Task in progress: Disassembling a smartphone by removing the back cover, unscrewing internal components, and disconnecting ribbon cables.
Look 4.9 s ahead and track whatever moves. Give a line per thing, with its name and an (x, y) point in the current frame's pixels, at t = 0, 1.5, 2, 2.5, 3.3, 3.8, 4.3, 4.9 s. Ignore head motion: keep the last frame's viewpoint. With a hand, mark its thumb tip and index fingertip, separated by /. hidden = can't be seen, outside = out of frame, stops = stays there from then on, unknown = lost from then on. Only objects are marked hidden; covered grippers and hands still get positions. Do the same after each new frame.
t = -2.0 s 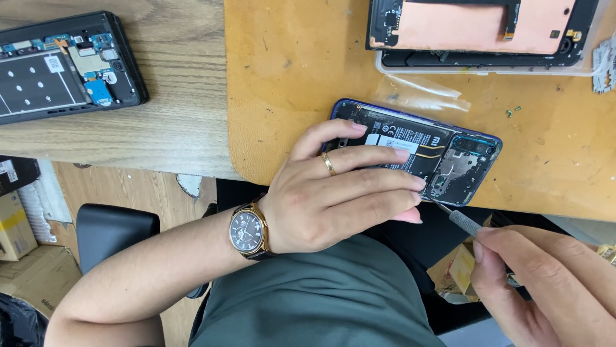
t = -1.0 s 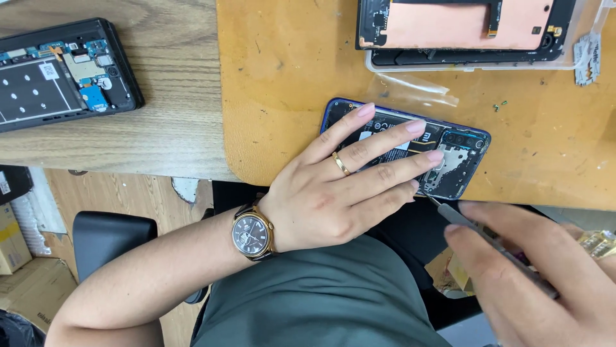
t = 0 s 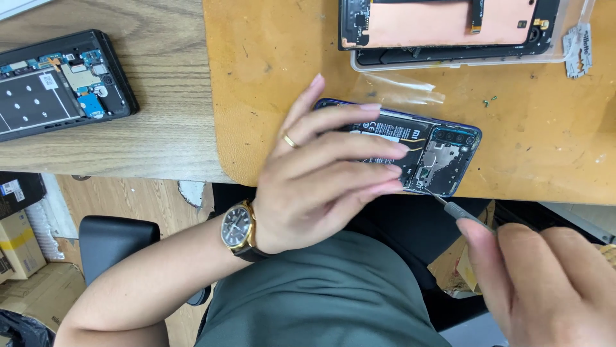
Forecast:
blue opened smartphone: (396, 147) (394, 148) (391, 147) (394, 149) (396, 148) (396, 147) (410, 162) (410, 162)
gray precision screwdriver: (470, 218) (496, 229) (506, 212) (491, 212) (459, 228) (504, 227) (500, 224) (560, 262)
left hand: (396, 181)/(392, 176) (410, 188)/(410, 185) (409, 190)/(404, 179) (415, 193)/(412, 191) (413, 189)/(416, 175) (410, 180)/(404, 187) (457, 165)/(455, 171) (522, 69)/(496, 101)
right hand: (456, 225)/(510, 252) (503, 251)/(499, 232) (505, 229)/(521, 211) (497, 238)/(494, 197) (487, 246)/(469, 242) (510, 254)/(508, 229) (508, 233)/(509, 237) (576, 252)/(522, 227)

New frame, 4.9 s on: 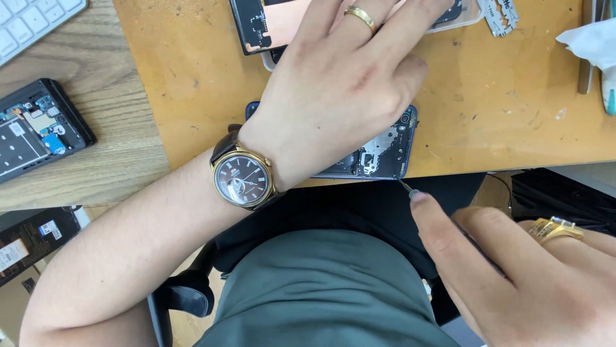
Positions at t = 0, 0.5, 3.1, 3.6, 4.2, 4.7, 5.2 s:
blue opened smartphone: (351, 157) (351, 157) (351, 157) (351, 157) (345, 136) (337, 141) (324, 139)
gray precision screwdriver: (460, 231) (462, 224) (488, 131) hidden hidden hidden hidden
black and silver motherboard cover: (386, 147) (386, 147) (386, 147) (386, 147) (386, 147) (382, 138) (376, 138)
left hand: (396, 42)/(384, 77) (384, 44)/(365, 84) (394, 47)/(401, 7) (409, 21)/(409, 32) (375, 161)/(373, 93) (304, 179)/(294, 136) (292, 166)/(276, 132)
right hand: (470, 219)/(427, 200) (467, 226)/(411, 182) (504, 155)/(489, 150) (562, 115)/(566, 109) (499, 107)/(505, 97) (370, 145)/(358, 151) (371, 123)/(349, 152)

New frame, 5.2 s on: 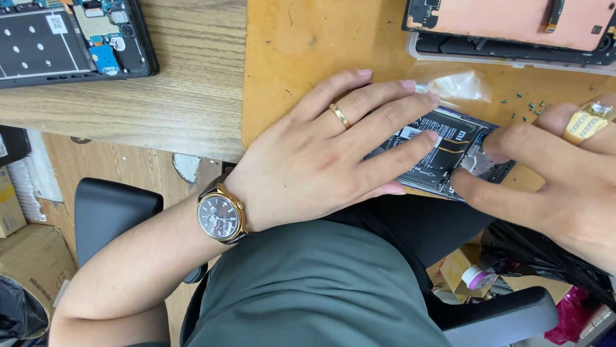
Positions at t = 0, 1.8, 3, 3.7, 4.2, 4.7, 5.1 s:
blue opened smartphone: (431, 149) (438, 149) (440, 152) (434, 163) (441, 160) (455, 152) (460, 142)
black and silver motherboard cover: (478, 162) (612, 153) (603, 162) stops
black and gold ribbon cable: (448, 146) (448, 146) (438, 156) (410, 186) (376, 187) (380, 155) (393, 144)
left hand: (419, 176)/(426, 137) (464, 180)/(485, 130) (456, 170)/(466, 130) (452, 135)/(456, 131) (456, 124)/(430, 130) (435, 108)/(404, 141) (411, 111)/(405, 131)
right hand: (499, 149)/(465, 173) outside/(607, 175) (479, 175)/(479, 182) (471, 169)/(473, 174) (478, 201)/(476, 193) (459, 256)/(459, 188) unknown

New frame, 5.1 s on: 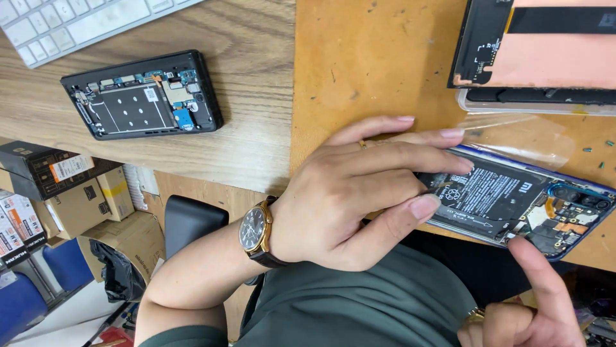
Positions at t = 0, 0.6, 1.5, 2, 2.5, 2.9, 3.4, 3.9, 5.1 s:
blue opened smartphone: (510, 200) (526, 200) (586, 205) (576, 210) (551, 183) (546, 200) (550, 206) (561, 209) (482, 184)
black and gold ribbon cable: (433, 193) (440, 180) (536, 260) (480, 267) (461, 236) (472, 247) (484, 254) (558, 213) (457, 217)
metal tweezers: hidden hidden hidden hidden hidden outside outside (614, 328) (505, 255)
left hand: (429, 199)/(432, 203) (436, 195)/(416, 214) (527, 275)/(508, 208) (528, 239)/(486, 220) (512, 209)/(461, 200) (513, 236)/(467, 211) (514, 235)/(475, 216) (501, 208)/(543, 192) (448, 230)/(441, 216)

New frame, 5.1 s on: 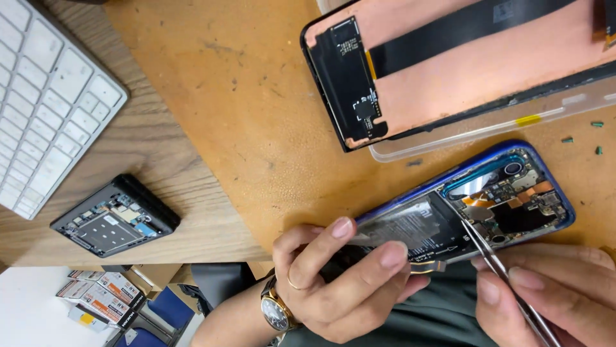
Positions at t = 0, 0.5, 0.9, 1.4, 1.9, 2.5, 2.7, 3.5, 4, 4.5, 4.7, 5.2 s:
black and gold ribbon cable: (424, 267) (414, 253) stops
metal tweezers: (510, 283) (492, 268) (495, 274) stops
left hand: (423, 278)/(404, 271) (424, 262)/(392, 253) (424, 258)/(395, 247) (422, 256)/(396, 246) (422, 257)/(392, 248) (420, 256)/(392, 248) (419, 257)/(392, 247) (417, 255)/(391, 246) (420, 256)/(395, 249) stops
right hand: (485, 289)/(507, 267) (485, 295)/(492, 262) (506, 310)/(478, 277) (490, 306)/(484, 271) (492, 323)/(499, 271) (511, 294)/(486, 265) (503, 301)/(490, 266) (508, 333)/(500, 276) (494, 342)/(504, 278) (511, 330)/(492, 269) (498, 329)/(502, 270) (500, 309)/(490, 269)

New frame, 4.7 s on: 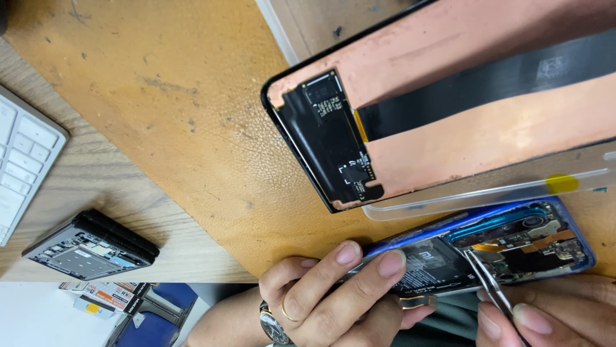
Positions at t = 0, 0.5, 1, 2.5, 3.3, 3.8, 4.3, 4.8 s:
blue opened smartphone: (462, 254) (461, 254) (461, 254) (468, 257) (469, 263) (475, 264) (474, 259) (458, 257)
black and gold ribbon cable: (415, 302) (414, 302) (415, 303) (419, 307) (420, 309) (426, 308) (424, 312) (417, 319)
metal tweezers: (501, 300) (501, 299) (500, 299) hidden hidden hidden hidden (509, 327)
left hand: (424, 315)/(393, 298) (423, 316)/(391, 298) (421, 313)/(391, 295) (428, 318)/(397, 300) (432, 321)/(392, 299) (438, 318)/(408, 297) (434, 320)/(397, 306) (429, 329)/(384, 316)
right hand: outside/(508, 297) (505, 338)/(496, 295) (494, 326)/(489, 298) unknown

